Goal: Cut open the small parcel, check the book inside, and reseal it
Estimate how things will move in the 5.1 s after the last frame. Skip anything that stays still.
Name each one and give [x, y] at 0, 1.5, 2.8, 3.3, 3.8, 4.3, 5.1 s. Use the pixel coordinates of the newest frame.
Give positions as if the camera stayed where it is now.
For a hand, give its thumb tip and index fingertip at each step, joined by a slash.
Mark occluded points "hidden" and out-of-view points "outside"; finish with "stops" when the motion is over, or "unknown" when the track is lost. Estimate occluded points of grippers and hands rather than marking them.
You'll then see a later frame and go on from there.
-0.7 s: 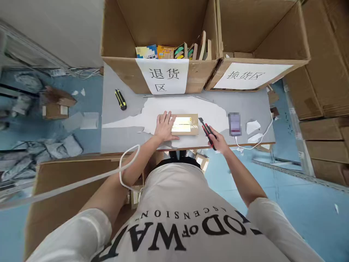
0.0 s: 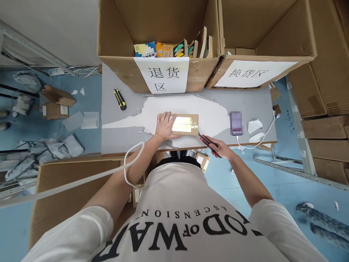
small cardboard parcel: [184, 124] [180, 125] [181, 122] [175, 124] [180, 123] stops
red and black utility knife: [209, 144] [188, 105] [203, 130] [196, 115] [201, 131] [203, 134] [213, 137]
left hand: [180, 136]/[176, 115] [172, 146]/[172, 142] [163, 115]/[162, 113] [160, 132]/[153, 128] [175, 136]/[170, 113] stops
right hand: [210, 144]/[206, 136] [189, 104]/[192, 103] [204, 129]/[204, 129] [198, 116]/[199, 115] [202, 135]/[205, 124] [204, 137]/[204, 125] [216, 140]/[218, 131]

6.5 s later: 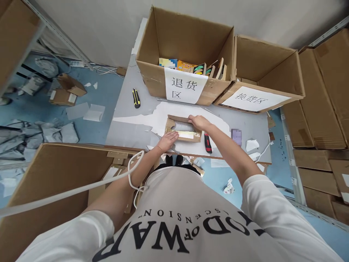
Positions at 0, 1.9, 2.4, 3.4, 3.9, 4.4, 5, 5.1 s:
small cardboard parcel: [184, 130] [187, 129] [186, 129] [186, 128] [186, 128] [187, 129] [190, 126] [190, 126]
white wrapping sheet: hidden [186, 128] [186, 128] [179, 130] [179, 130] [183, 130] [197, 127] [195, 130]
left hand: [172, 141]/[180, 136] [179, 136]/[176, 131] [177, 143]/[168, 118] [178, 141]/[168, 120] [179, 140]/[168, 119] [179, 140]/[169, 119] [202, 131]/[201, 120] [201, 130]/[198, 128]

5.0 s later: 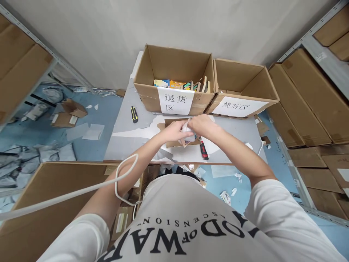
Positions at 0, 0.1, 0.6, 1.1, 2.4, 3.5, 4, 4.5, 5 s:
small pink book: [188, 139] [189, 141] [183, 133] [190, 136] [191, 139] [188, 140] [190, 138] [192, 105] hidden
white wrapping sheet: [187, 132] [186, 134] [170, 126] [138, 136] [124, 145] stops
left hand: [191, 135]/[191, 126] [191, 134]/[189, 133] [174, 134]/[177, 131] [138, 140]/[125, 139] [182, 157]/[183, 155] [182, 150]/[180, 148] [183, 151]/[184, 154] [178, 145]/[180, 147] [164, 152]/[163, 153]
right hand: [192, 129]/[192, 129] [188, 128]/[189, 128] [187, 133]/[186, 131] [196, 135]/[195, 135] [198, 130]/[195, 128] [196, 126]/[194, 125] [192, 123]/[191, 125] [200, 95]/[199, 97] unknown

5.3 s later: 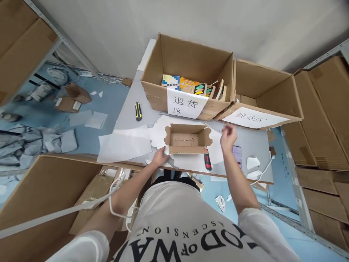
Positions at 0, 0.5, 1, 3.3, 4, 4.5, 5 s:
small cardboard parcel: [188, 139] [189, 144] [188, 148] [184, 150] stops
red and black utility knife: [208, 160] [208, 160] [208, 160] [207, 156] [213, 154] [213, 157] [213, 157]
white wrapping sheet: [124, 146] [124, 146] [124, 146] [124, 146] [124, 146] [126, 145] [147, 147]
left hand: [169, 156]/[167, 148] [172, 150]/[170, 145] [169, 162]/[169, 153] [175, 153]/[167, 148] [176, 155]/[167, 148] [149, 153]/[143, 144] [156, 145]/[166, 146]
right hand: [223, 126]/[222, 122] [202, 153]/[201, 153] [198, 167]/[199, 160] [213, 159]/[201, 153] [211, 161]/[214, 154] [204, 161]/[206, 155] [207, 155]/[201, 151]

